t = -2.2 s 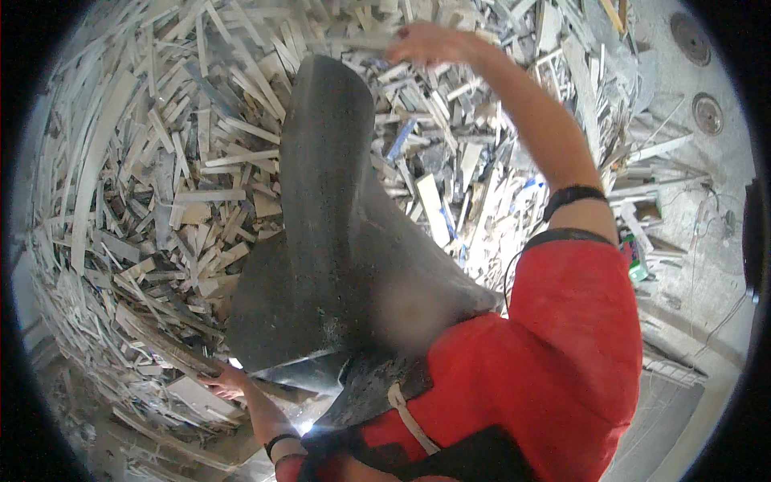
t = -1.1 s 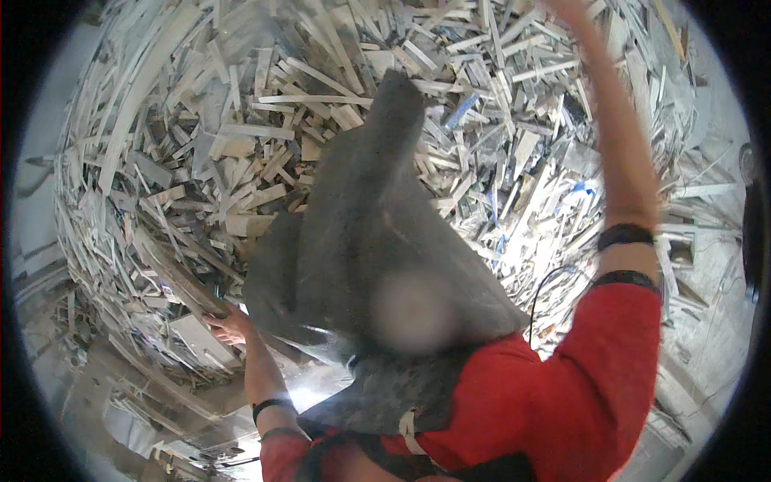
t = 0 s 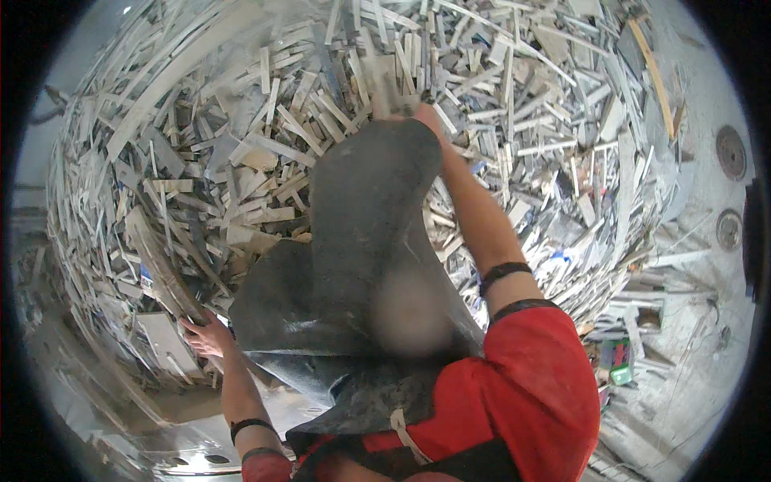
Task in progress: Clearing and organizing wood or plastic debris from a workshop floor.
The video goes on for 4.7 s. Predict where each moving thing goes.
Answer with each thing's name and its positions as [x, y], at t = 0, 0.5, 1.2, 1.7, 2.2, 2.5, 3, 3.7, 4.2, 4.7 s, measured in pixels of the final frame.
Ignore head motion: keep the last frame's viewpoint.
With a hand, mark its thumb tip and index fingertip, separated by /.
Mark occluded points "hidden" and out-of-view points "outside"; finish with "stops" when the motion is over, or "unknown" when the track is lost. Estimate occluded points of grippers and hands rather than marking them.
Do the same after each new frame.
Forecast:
long dark gray strip: hidden [326, 60] [326, 60] [326, 60] [326, 60] [326, 60] [323, 55] [319, 48] [460, 0] hidden
bunch of short pale strips: hidden hidden [408, 80] [389, 53] outside hidden hidden hidden hidden hidden
left hand: [204, 309]/[179, 318] [203, 310]/[177, 317] [206, 313]/[181, 322] [204, 316]/[180, 325] [209, 304]/[185, 311] [210, 339]/[192, 338] [217, 327]/[195, 321] [208, 318]/[183, 325] [204, 301]/[179, 310] [205, 316]/[181, 324]
right hand: [387, 119]/[406, 109] [441, 26]/[467, 19] [387, 54]/[432, 39] [375, 74]/[406, 51] outside [407, 45]/[422, 24] [375, 78]/[382, 70] [319, 85]/[344, 54] outside [350, 148]/[375, 102]

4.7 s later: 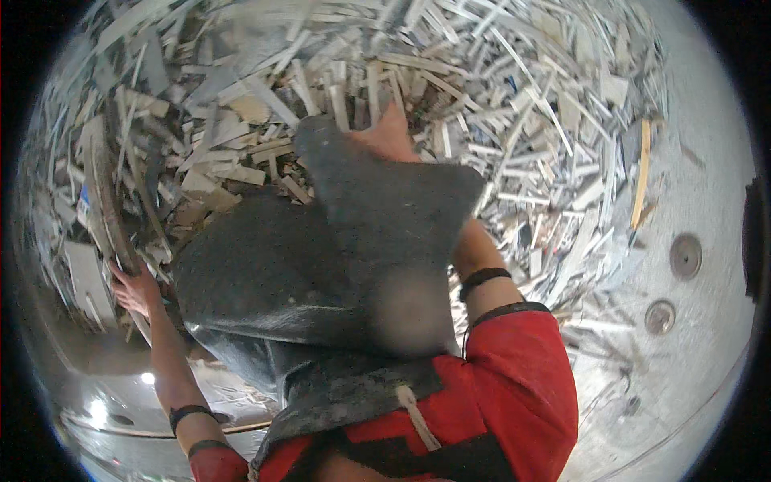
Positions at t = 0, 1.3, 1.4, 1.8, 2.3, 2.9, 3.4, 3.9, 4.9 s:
wide gray tapered offcut: [229, 80] [229, 80] [229, 80] [232, 79] [655, 52] hidden hidden hidden hidden
right hand: [351, 131]/[393, 96] outside outside [257, 59]/[249, 46] [641, 55]/[643, 48] [311, 29]/outside [368, 26]/[377, 4] outside [578, 8]/outside

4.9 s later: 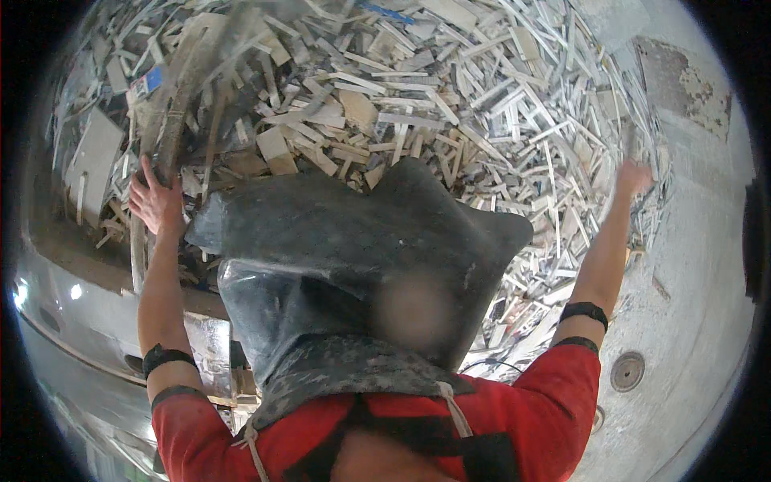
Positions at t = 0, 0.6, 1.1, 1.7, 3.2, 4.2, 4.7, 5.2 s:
flat gray strip: [411, 120] [411, 120] [410, 104] [473, 121] hidden hidden hidden hidden
bunch of white and gray strips: hidden hidden hidden hidden hidden [506, 95] [492, 110] hidden
right hand: [619, 158]/[636, 149] [415, 138]/[417, 83] [425, 109]/[423, 78] [507, 136]/[507, 125] [452, 148]/[459, 145] [482, 105]/[519, 101] [481, 110]/[498, 105] [559, 102]/[580, 88]

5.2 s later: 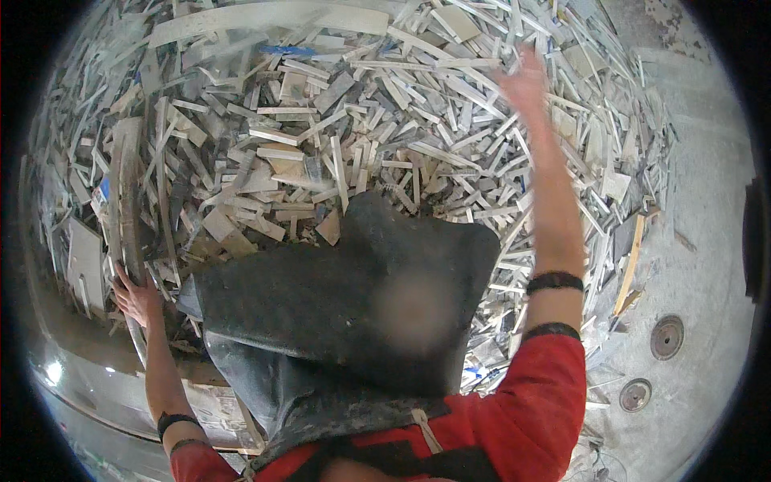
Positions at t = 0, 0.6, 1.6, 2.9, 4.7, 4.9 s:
long thin beige strip: [440, 63] [392, 118] hidden hidden hidden hidden
left hand: [142, 268]/[116, 259] [143, 266]/[117, 256] [145, 266]/[117, 258] [171, 397]/[145, 385] [307, 474]/[293, 462] [305, 474]/[292, 460]
right hand: [511, 75]/[530, 50] [385, 122]/[382, 115] [408, 76]/[411, 67] [676, 288]/[696, 280] [485, 251]/[511, 220] [435, 233]/[459, 203]

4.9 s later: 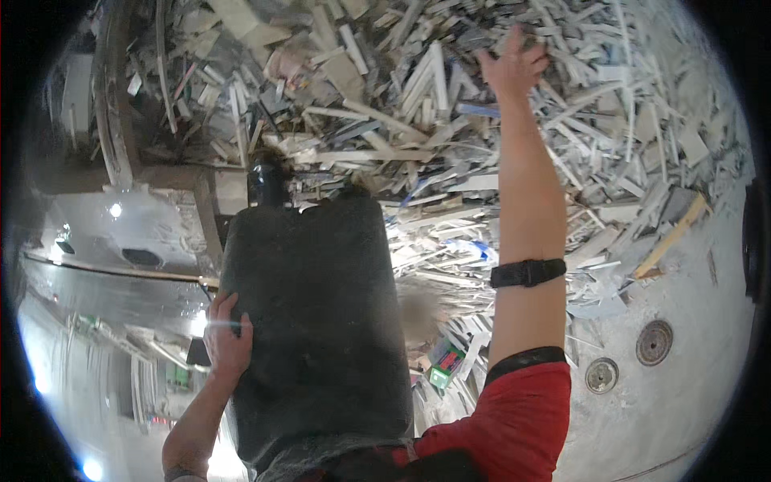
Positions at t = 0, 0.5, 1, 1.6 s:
right hand: [479, 52]/[517, 28] [501, 74]/[515, 54] [536, 108]/[554, 92] [410, 72]/[448, 51]

